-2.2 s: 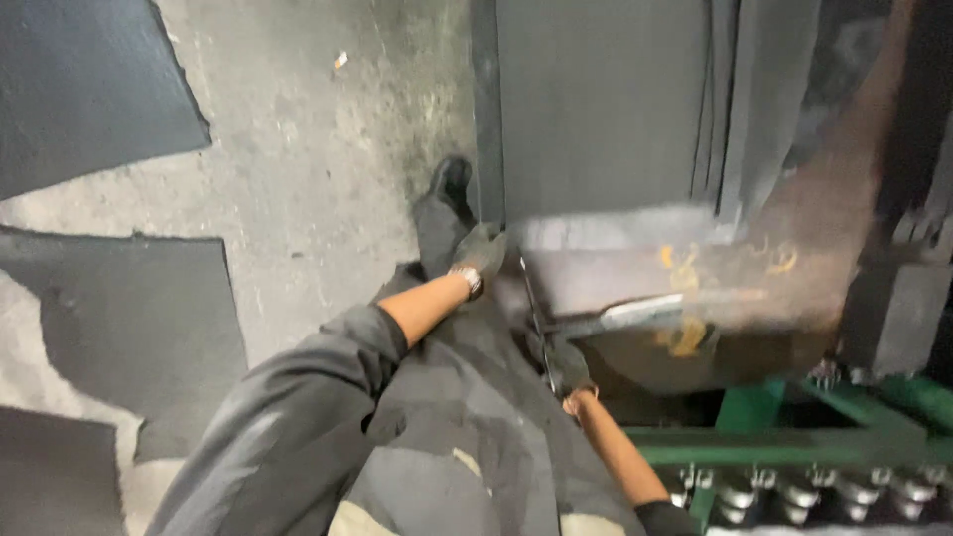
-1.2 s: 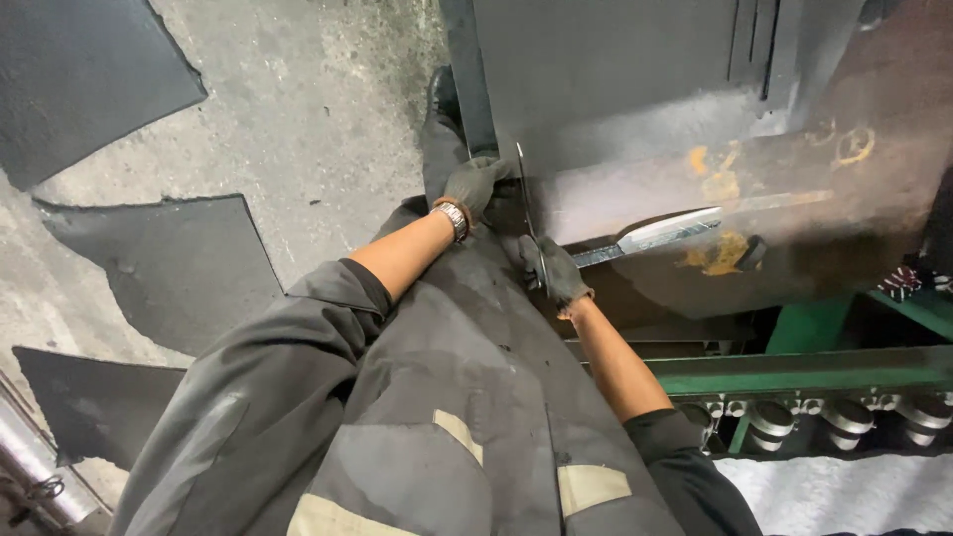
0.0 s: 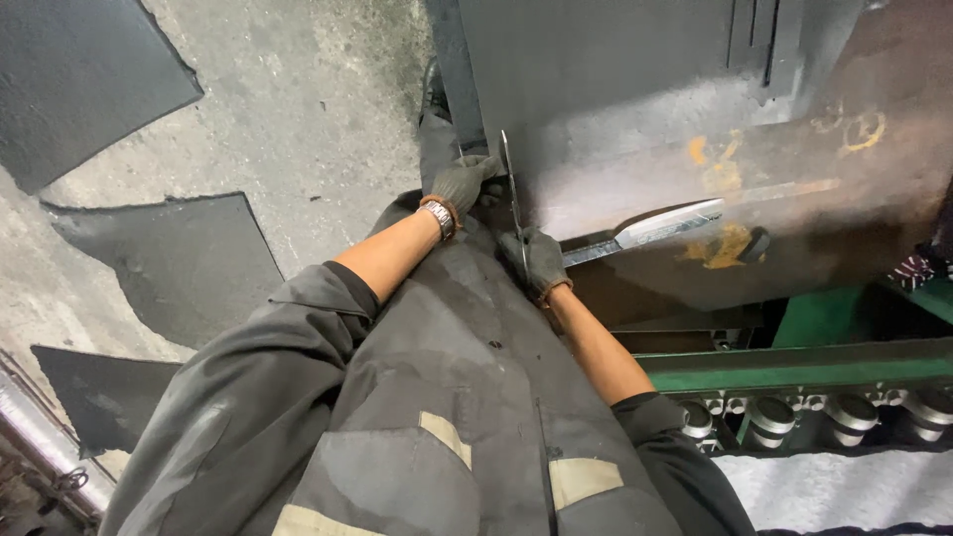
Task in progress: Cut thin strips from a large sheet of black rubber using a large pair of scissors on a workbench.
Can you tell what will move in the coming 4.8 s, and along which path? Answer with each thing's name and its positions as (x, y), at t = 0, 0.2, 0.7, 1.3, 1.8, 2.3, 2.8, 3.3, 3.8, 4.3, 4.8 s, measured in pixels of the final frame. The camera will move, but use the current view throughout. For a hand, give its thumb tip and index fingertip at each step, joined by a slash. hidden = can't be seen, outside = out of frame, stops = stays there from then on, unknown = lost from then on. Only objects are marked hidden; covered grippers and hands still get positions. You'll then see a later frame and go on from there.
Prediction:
large metal scissors: (515, 205) (511, 207) (516, 197) (511, 177) (508, 191) (508, 164) (510, 157) (504, 165) (502, 166) (499, 170) (513, 155)
large black rubber sheet: (618, 63) (616, 65) (620, 65) (623, 62) (612, 64) (619, 63) (625, 54) (618, 68) (615, 68) (622, 72) (642, 67)
thin black rubber strip: hidden hidden hidden (499, 162) (493, 167) (496, 156) (502, 154) (499, 165) (493, 167) (487, 168) (511, 186)
left hand: (494, 159)/(498, 164) (488, 150)/(485, 155) (498, 147)/(499, 157) (497, 145)/(488, 151) (483, 123)/(474, 125) (490, 118)/(487, 125) (501, 128)/(493, 139) (482, 97)/(475, 93) (480, 102)/(475, 98) (481, 91)/(483, 98) (512, 141)/(502, 153)
right hand: (502, 235)/(516, 241) (504, 234)/(517, 240) (507, 220)/(504, 236) (516, 198)/(502, 207) (500, 220)/(512, 221) (503, 190)/(498, 197) (509, 178)/(498, 190) (514, 177)/(496, 191) (512, 185)/(497, 194) (510, 195)/(501, 207) (514, 180)/(506, 185)

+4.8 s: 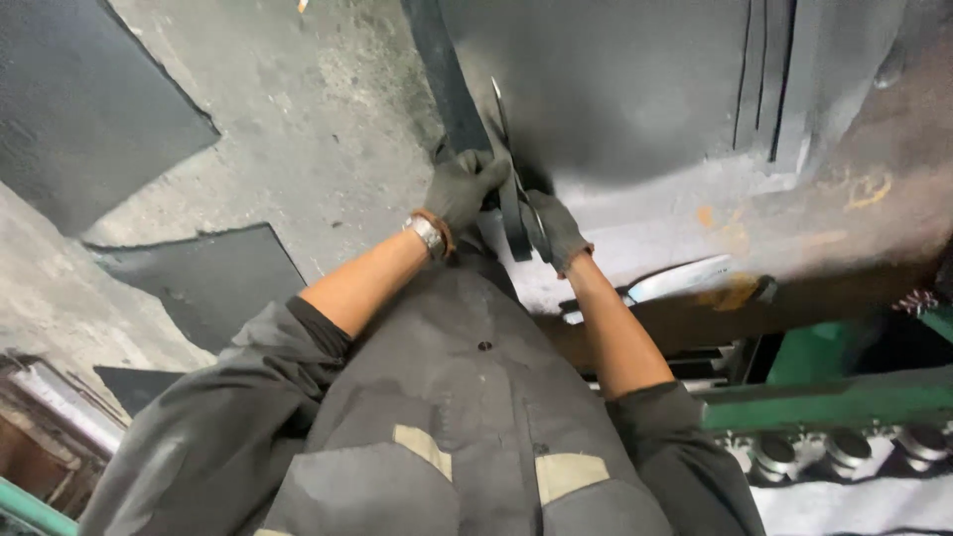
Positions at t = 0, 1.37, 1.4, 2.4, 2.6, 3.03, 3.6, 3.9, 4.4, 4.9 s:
large metal scissors: (517, 176) (510, 201) (513, 200) (506, 192) (506, 192) (504, 191) (505, 155) (505, 164) stops
large black rubber sheet: (625, 82) (620, 110) (619, 110) (618, 107) (619, 108) (619, 107) (623, 103) (618, 104) (623, 110) (636, 113)
thin black rubber strip: (509, 208) (499, 219) (503, 219) (493, 202) (491, 203) (487, 202) (492, 163) (493, 158) (490, 155) (499, 163)
left hand: (505, 166)/(499, 177) (495, 171)/(491, 175) (496, 171)/(494, 175) (483, 136)/(475, 145) (475, 119)/(470, 123) (474, 120)/(469, 120) (488, 129)/(489, 139) (471, 95)/(465, 96) (476, 96)/(477, 99) (495, 130)/(500, 140)
right hand: (520, 199)/(513, 204) (506, 223)/(514, 234) (507, 225)/(514, 234) (506, 213)/(513, 225) (499, 215)/(513, 227) (498, 217)/(513, 221) (510, 169)/(501, 186) (496, 189)/(503, 199) (495, 189)/(513, 205) (500, 194)/(510, 204)

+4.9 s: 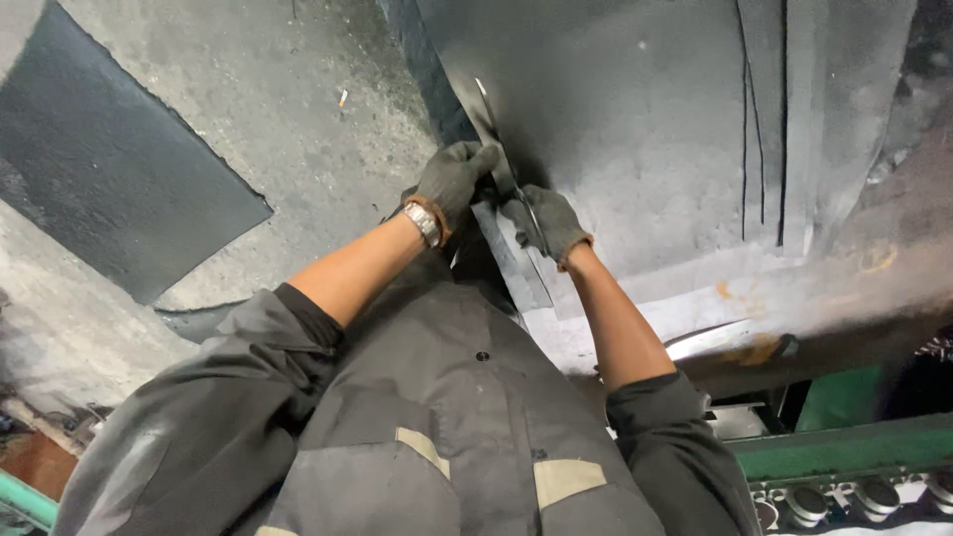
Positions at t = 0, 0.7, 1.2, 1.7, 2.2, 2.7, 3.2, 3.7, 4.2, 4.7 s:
large metal scissors: (511, 176) (527, 213) (522, 210) (510, 185) (508, 192) (505, 200) (505, 200) (501, 173) stops
large black rubber sheet: (625, 119) (637, 135) (636, 127) stops
thin black rubber strip: (500, 176) (514, 202) (504, 196) (499, 186) (496, 193) (494, 190) (481, 193) (491, 198) (490, 190) (487, 191)
left hand: (494, 145)/(500, 154) (493, 141)/(487, 147) (491, 142)/(486, 146) (491, 153)/(494, 172) (490, 163)/(483, 178) (467, 126)/(463, 135) (472, 130)/(473, 135) (479, 143)/(470, 151) (466, 102)/(461, 105) (464, 103)/(463, 105)
right hand: (503, 205)/(513, 215) (520, 238)/(530, 245) (512, 236)/(527, 242) (500, 210)/(507, 217) (494, 214)/(510, 221) (491, 225)/(506, 230) (496, 223)/(517, 229) (499, 190)/(507, 197) stops

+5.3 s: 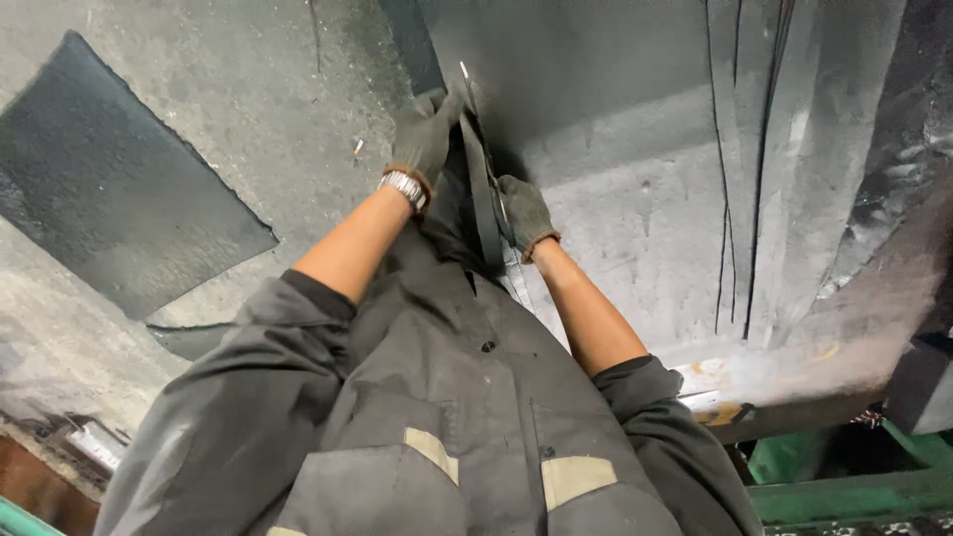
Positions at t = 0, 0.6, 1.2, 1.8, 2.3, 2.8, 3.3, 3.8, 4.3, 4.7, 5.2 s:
large metal scissors: (490, 167) (487, 165) (495, 140) (485, 151) (481, 154) (492, 138) (486, 172) (478, 156) (477, 135) (474, 134) (470, 119)
large black rubber sheet: (625, 149) (626, 141) (635, 144) (626, 147) (621, 149) (638, 152) (637, 164) (630, 161) (638, 171) stops
thin black rubber strip: (481, 194) (480, 186) (495, 190) (481, 197) (481, 198) (496, 205) (474, 186) (468, 168) stops
left hand: (457, 97)/(451, 101) (456, 89)/(452, 90) (472, 109)/(475, 113) (443, 77)/(419, 37) (442, 76)/(421, 38) (472, 119)/(451, 77) (449, 97)/(422, 56) (449, 101)/(423, 66) (453, 97)/(425, 67) (434, 57)/(409, 22) (440, 60)/(418, 25)
right hand: (493, 184)/(497, 189) (495, 189)/(497, 190) (498, 154)/(489, 170) (491, 171)/(492, 173) (493, 171)/(491, 175) (493, 160)/(496, 168) (478, 191)/(491, 197) (479, 184)/(492, 184) (474, 155)/(481, 162) (479, 157)/(480, 158) (479, 144)/(483, 149)

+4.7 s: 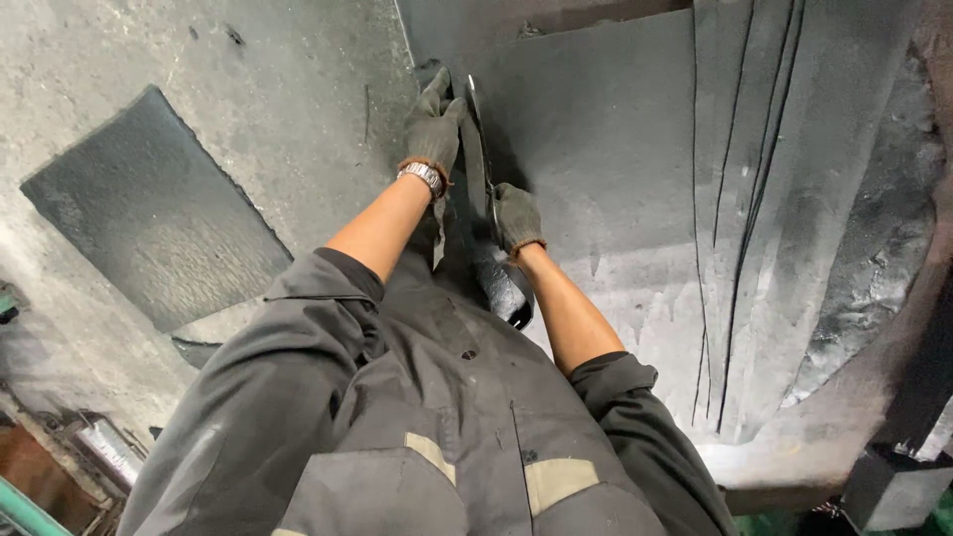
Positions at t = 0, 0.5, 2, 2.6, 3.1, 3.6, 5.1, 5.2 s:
large metal scissors: (488, 171) (486, 156) (531, 228) (531, 228) (518, 223) (494, 326) (551, 338) (556, 330)
large black rubber sheet: (640, 223) (639, 220) (634, 340) (634, 340) (634, 340) (634, 340) (483, 141) (492, 138)
thin black rubber strip: (478, 201) (476, 205) (556, 283) (673, 326) stops
left hand: (459, 99)/(440, 68) (464, 102)/(448, 70) (579, 42)/(587, 22) (645, 171)/(660, 141) (501, 218)/(501, 199) (467, 324)/(460, 300) (499, 276)/(497, 285) (498, 265)/(500, 267)
right hand: (491, 192)/(492, 194) (492, 180)/(495, 185) (539, 428)/(537, 425) (642, 461)/(659, 477) (555, 378)/(572, 384) (493, 343)/(509, 317) (554, 366)/(583, 367) (559, 361)/(587, 366)

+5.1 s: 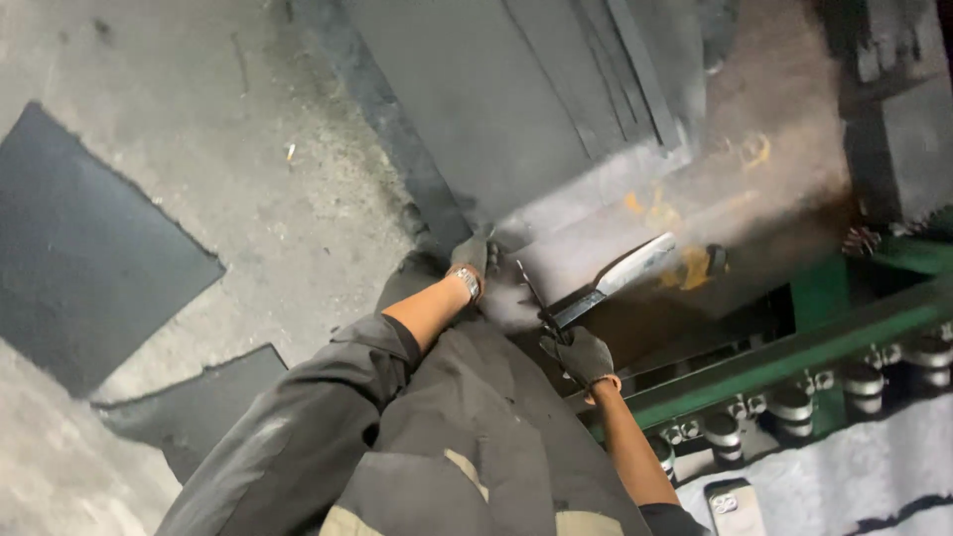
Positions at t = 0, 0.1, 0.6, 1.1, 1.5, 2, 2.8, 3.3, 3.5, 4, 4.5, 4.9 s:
large metal scissors: (543, 313) (551, 306) (536, 304) (526, 393) (500, 288) (488, 406) (492, 305) (492, 245) (489, 231) (487, 225) stops
large black rubber sheet: (514, 89) (525, 88) (619, 4) (598, 141) (557, 29) (550, 134) (562, 105) (569, 116) stops
left hand: (495, 237)/(490, 245) (497, 226)/(498, 228) (642, 167)/(607, 176) (522, 309)/(515, 309) (484, 236)/(484, 234) (474, 318)/(469, 330) (473, 228)/(465, 231) (477, 178)/(476, 182) (478, 172)/(478, 177) stops
right hand: (541, 341)/(565, 345) (547, 337)/(570, 345) (543, 334)/(557, 342) (536, 320)/(545, 327) (569, 358)/(569, 366) (519, 362)/(514, 368) (491, 330)/(484, 337) (484, 256)/(488, 273) (479, 245)/(489, 265) (479, 240)/(485, 257) (476, 239)/(482, 253) (476, 236)/(481, 250)

